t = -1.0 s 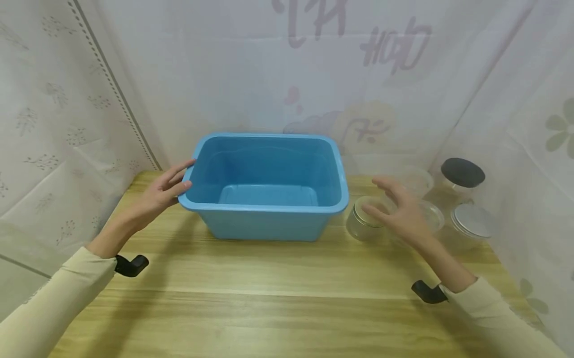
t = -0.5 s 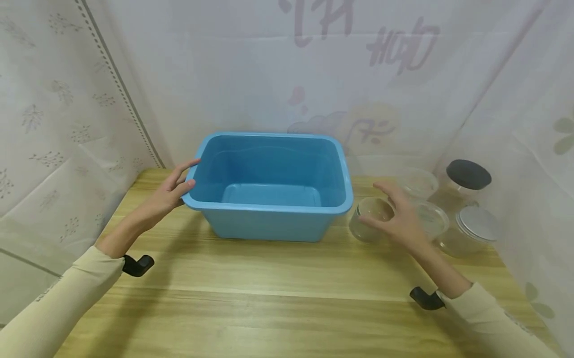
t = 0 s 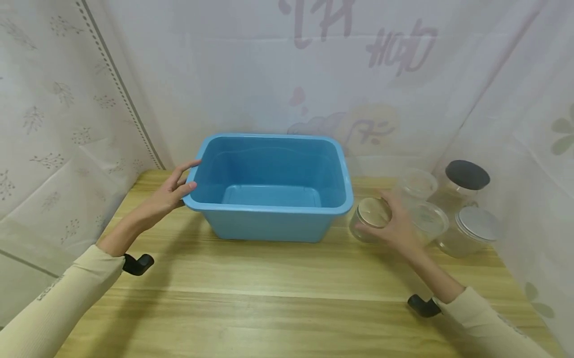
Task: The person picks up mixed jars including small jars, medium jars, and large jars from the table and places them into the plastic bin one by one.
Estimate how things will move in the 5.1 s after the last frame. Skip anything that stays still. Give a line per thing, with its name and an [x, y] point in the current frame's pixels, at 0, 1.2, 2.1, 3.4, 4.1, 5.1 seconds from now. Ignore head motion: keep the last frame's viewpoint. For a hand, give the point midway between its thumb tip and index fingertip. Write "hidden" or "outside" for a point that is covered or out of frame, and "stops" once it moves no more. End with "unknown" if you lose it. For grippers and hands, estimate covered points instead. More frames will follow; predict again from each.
small clear jar with gold lid: [370, 219] [369, 218] [373, 206] [385, 184] [391, 179] [390, 163]
right hand: [377, 209] [378, 212] [381, 199] [391, 177] [398, 175] [393, 163]

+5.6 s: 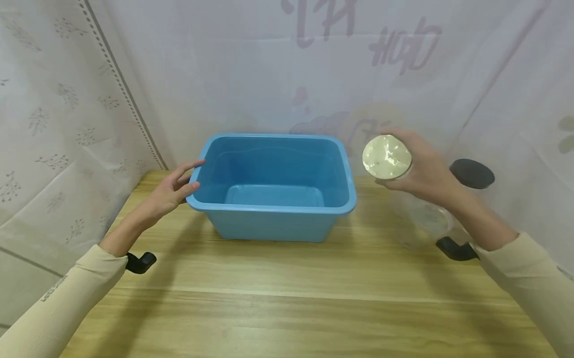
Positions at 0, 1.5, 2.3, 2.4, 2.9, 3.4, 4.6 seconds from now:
small clear jar with gold lid: [387, 158] [324, 158] [295, 172] [289, 173] [265, 177] [248, 177] hidden
right hand: [392, 158] [332, 164] [300, 178] [296, 181] [272, 185] [256, 185] [246, 196]

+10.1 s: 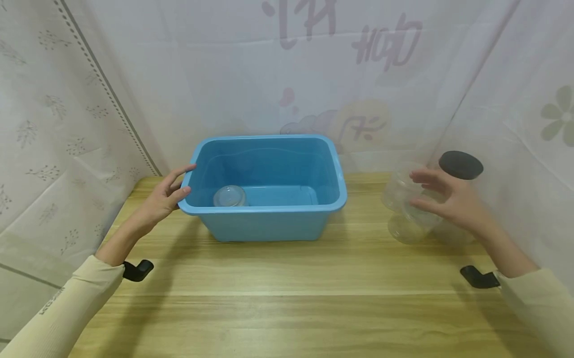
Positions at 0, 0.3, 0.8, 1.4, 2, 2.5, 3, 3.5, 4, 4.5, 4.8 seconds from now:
medium clear jar with clear lid and label: [415, 219] [415, 219] [415, 219] [415, 219] [414, 216] [414, 216] [413, 217] [408, 219] [408, 217] [406, 208] [403, 200]
right hand: [426, 191] [426, 196] [427, 198] [428, 198] [425, 205] [425, 206] [427, 207] [420, 210] [418, 209] [415, 204] [410, 196]

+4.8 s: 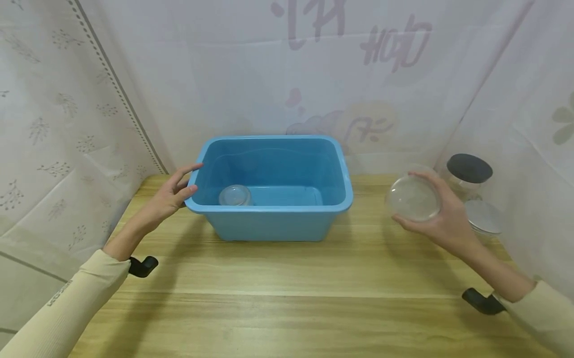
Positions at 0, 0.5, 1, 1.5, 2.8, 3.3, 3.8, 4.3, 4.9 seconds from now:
medium clear jar with clear lid and label: [413, 200] [410, 184] [402, 176] [394, 168] [381, 156] [365, 148] [350, 145] [339, 144] [329, 144]
right hand: [417, 198] [414, 178] [406, 171] [399, 165] [385, 162] [368, 162] [354, 163] [341, 162] [331, 162]

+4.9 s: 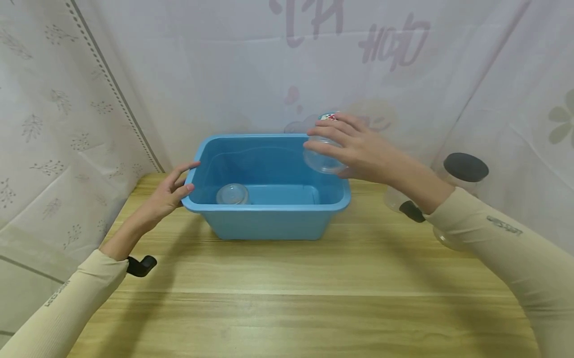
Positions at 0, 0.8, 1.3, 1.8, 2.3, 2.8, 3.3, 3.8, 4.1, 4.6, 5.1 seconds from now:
medium clear jar with clear lid and label: [326, 143] [320, 144] [307, 146] [293, 148] [280, 151] [266, 153] [265, 157] [265, 163] [264, 166] [267, 192] [267, 192]
right hand: [329, 161] [321, 162] [310, 165] [300, 169] [284, 171] [268, 171] [270, 181] [271, 185] [269, 187] [274, 195] [275, 185]

